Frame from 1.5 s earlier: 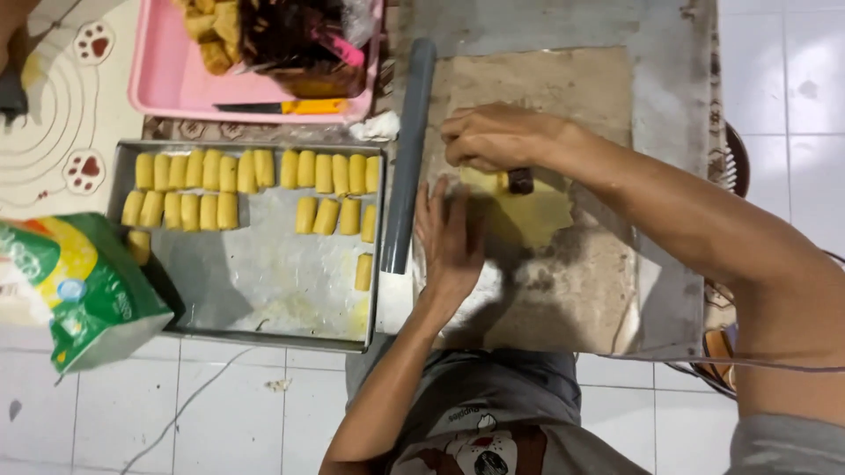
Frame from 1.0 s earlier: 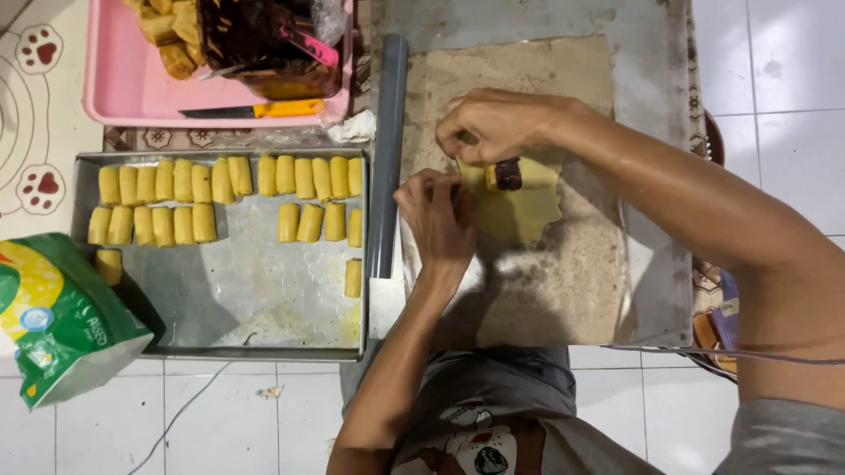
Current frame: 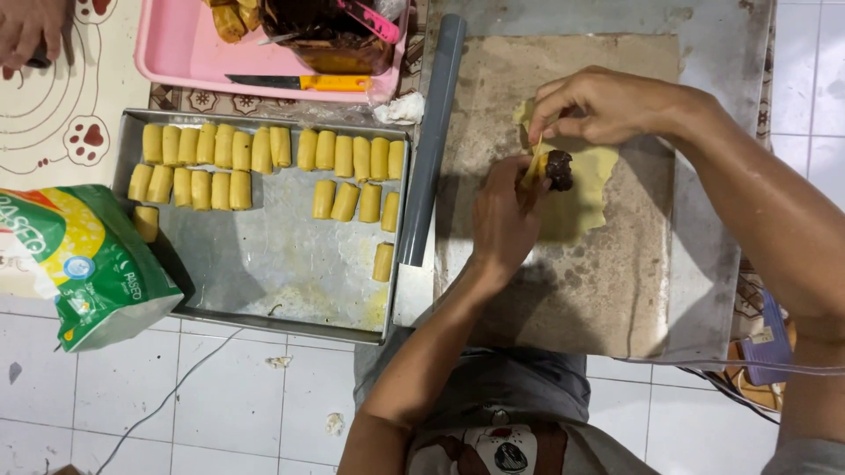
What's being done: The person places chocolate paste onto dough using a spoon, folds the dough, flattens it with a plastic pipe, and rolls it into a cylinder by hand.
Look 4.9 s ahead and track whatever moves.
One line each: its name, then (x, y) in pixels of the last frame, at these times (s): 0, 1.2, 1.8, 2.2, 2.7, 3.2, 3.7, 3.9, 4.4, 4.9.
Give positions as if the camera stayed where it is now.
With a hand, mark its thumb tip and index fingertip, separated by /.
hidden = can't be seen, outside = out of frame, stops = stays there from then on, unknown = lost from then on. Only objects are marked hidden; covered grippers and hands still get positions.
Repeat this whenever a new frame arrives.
left hand: (542, 181)/(535, 161) (531, 183)/(533, 168) (533, 182)/(537, 174) (535, 186)/(543, 174) (533, 200)/(548, 174) (536, 213)/(550, 175) (562, 225)/(560, 183) (560, 232)/(577, 191) (515, 170)/(555, 128) (591, 125)/(621, 134)
right hand: (555, 135)/(533, 149) (568, 141)/(547, 150) (558, 141)/(546, 140) (560, 136)/(545, 137) (561, 139)/(546, 138) (569, 135)/(552, 139) (568, 139)/(552, 141) (568, 141)/(553, 141) (597, 136)/(569, 122) (606, 163)/(615, 152)

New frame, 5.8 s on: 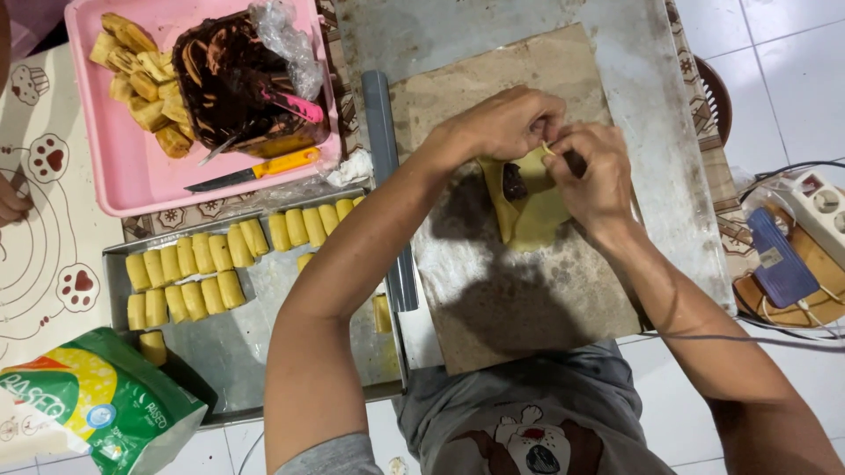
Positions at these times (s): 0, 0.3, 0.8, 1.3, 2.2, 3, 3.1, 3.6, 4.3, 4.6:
yellow dough with chocolate filling: (528, 193) (524, 193) (519, 193) (517, 195) (503, 187) (513, 189) (511, 189) (501, 181) stops
left hand: (534, 140)/(549, 143) (525, 141)/(531, 149) (487, 165)/(518, 154) (485, 194)/(520, 166) (487, 191)/(501, 161) (493, 191)/(494, 154) (493, 191)/(494, 154) (492, 188)/(490, 159) (497, 195)/(497, 163) (493, 193)/(499, 156)
right hand: (544, 156)/(553, 158) (551, 188)/(549, 173) (539, 189)/(537, 190) (535, 190)/(533, 183) (516, 189)/(514, 191) (536, 181)/(529, 176) (533, 185)/(525, 183) (508, 197)/(505, 194) (512, 233)/(508, 219) (509, 239)/(498, 222)

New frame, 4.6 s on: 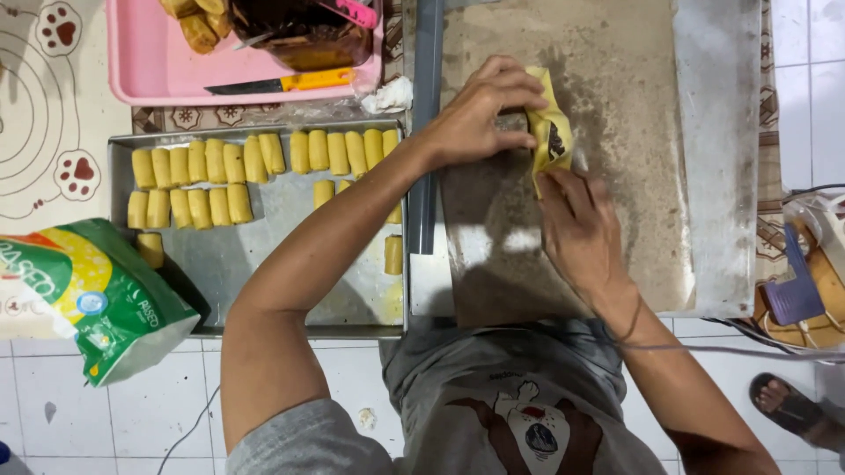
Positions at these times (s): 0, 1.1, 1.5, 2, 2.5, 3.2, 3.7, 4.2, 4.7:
gray plastic pipe: (426, 119) (447, 129) (555, 226) (571, 183) (574, 183) (573, 235) (564, 202) (571, 192) (651, 26)
left hand: (537, 145)/(551, 107) (423, 195)/(407, 190) (474, 225)/(490, 207) (489, 193)/(504, 172) (535, 245)/(528, 164) (490, 230)/(527, 217) (459, 217)/(521, 189) (500, 187)/(519, 186) (508, 126)/(503, 83)
right hand: (547, 195)/(540, 174) (637, 166)/(643, 122) (609, 212)/(607, 175) (610, 192)/(604, 157) (603, 194)/(605, 164) (617, 224)/(612, 191) (605, 207)/(594, 167) (657, 176)/(622, 163) (717, 99)/(731, 51)

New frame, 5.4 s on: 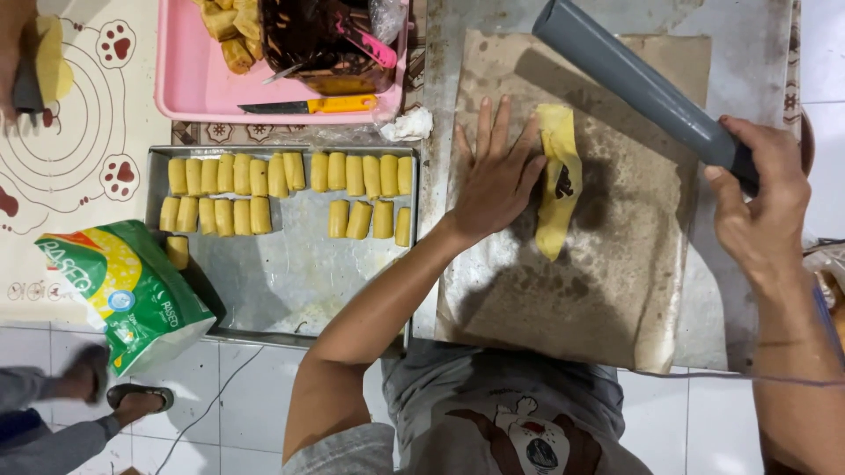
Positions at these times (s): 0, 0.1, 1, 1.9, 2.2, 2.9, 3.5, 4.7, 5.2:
gray plastic pipe: (655, 100) (652, 102) (647, 110) (642, 108) (626, 108) (582, 115) (593, 99) (575, 125) (567, 121)
left hand: (541, 159)/(538, 112) (543, 158)/(536, 110) (548, 153)/(548, 116) (562, 166)/(556, 113) (510, 134)/(528, 88) (529, 135)/(525, 84) (524, 113)/(530, 78) (504, 134)/(527, 107) (534, 147)/(522, 85)
right hand: (717, 166)/(728, 123) (714, 171)/(726, 127) (691, 174)/(706, 125) (688, 175)/(702, 126) (678, 161)/(683, 112) (604, 140)/(623, 71) (620, 123)/(619, 78) (605, 105)/(616, 109) (593, 91)/(585, 59)

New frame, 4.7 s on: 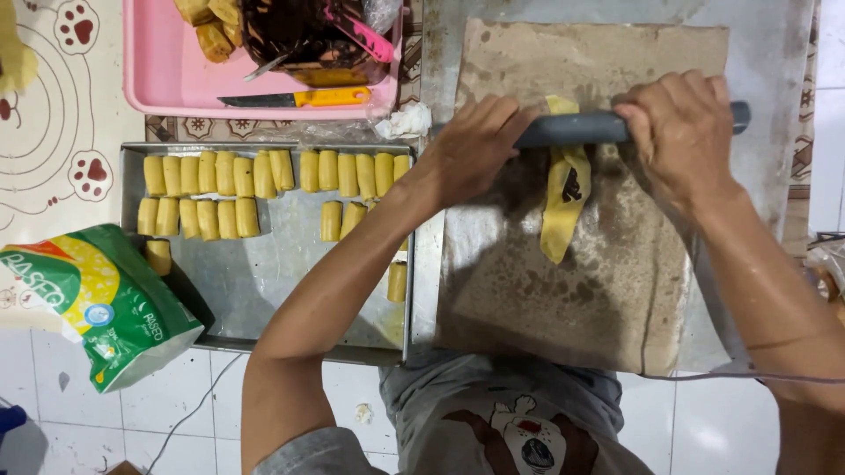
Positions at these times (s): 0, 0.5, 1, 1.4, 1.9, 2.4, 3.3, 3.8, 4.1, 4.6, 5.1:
gray plastic pipe: (591, 128) (584, 124) (588, 84) (435, 41) (413, 110) stops
left hand: (512, 134)/(537, 105) (543, 147)/(531, 80) (502, 90)/(549, 63) (443, 114)/(418, 18) (528, 213)/(539, 204) (549, 241)/(560, 234) (576, 226)/(589, 163) (565, 213)/(573, 205) (561, 224)/(563, 228) (562, 214)/(567, 212) (581, 204)/(578, 199)
right hand: (620, 103)/(630, 106) (612, 90)/(600, 52) unknown

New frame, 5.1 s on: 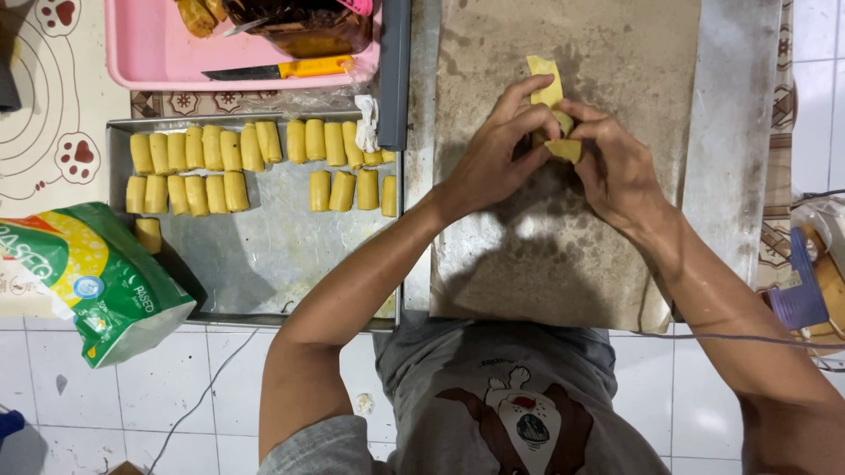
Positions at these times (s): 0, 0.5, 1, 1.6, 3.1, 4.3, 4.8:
yellow dough with chocolate filling: (556, 123) (554, 130) (546, 138) (546, 137) (545, 146) (543, 156) (543, 160)
left hand: (559, 146)/(557, 144) (556, 127)/(546, 130) (547, 122)/(547, 116) (550, 162)/(542, 118) (534, 148)/(538, 103) (548, 207)/(539, 109) (544, 204)/(526, 114)
right hand: (577, 144)/(574, 134) (568, 124)/(576, 123) (553, 125)/(551, 112) (548, 172)/(543, 123) (539, 184)/(569, 112) (542, 196)/(566, 115) (550, 200)/(589, 116)

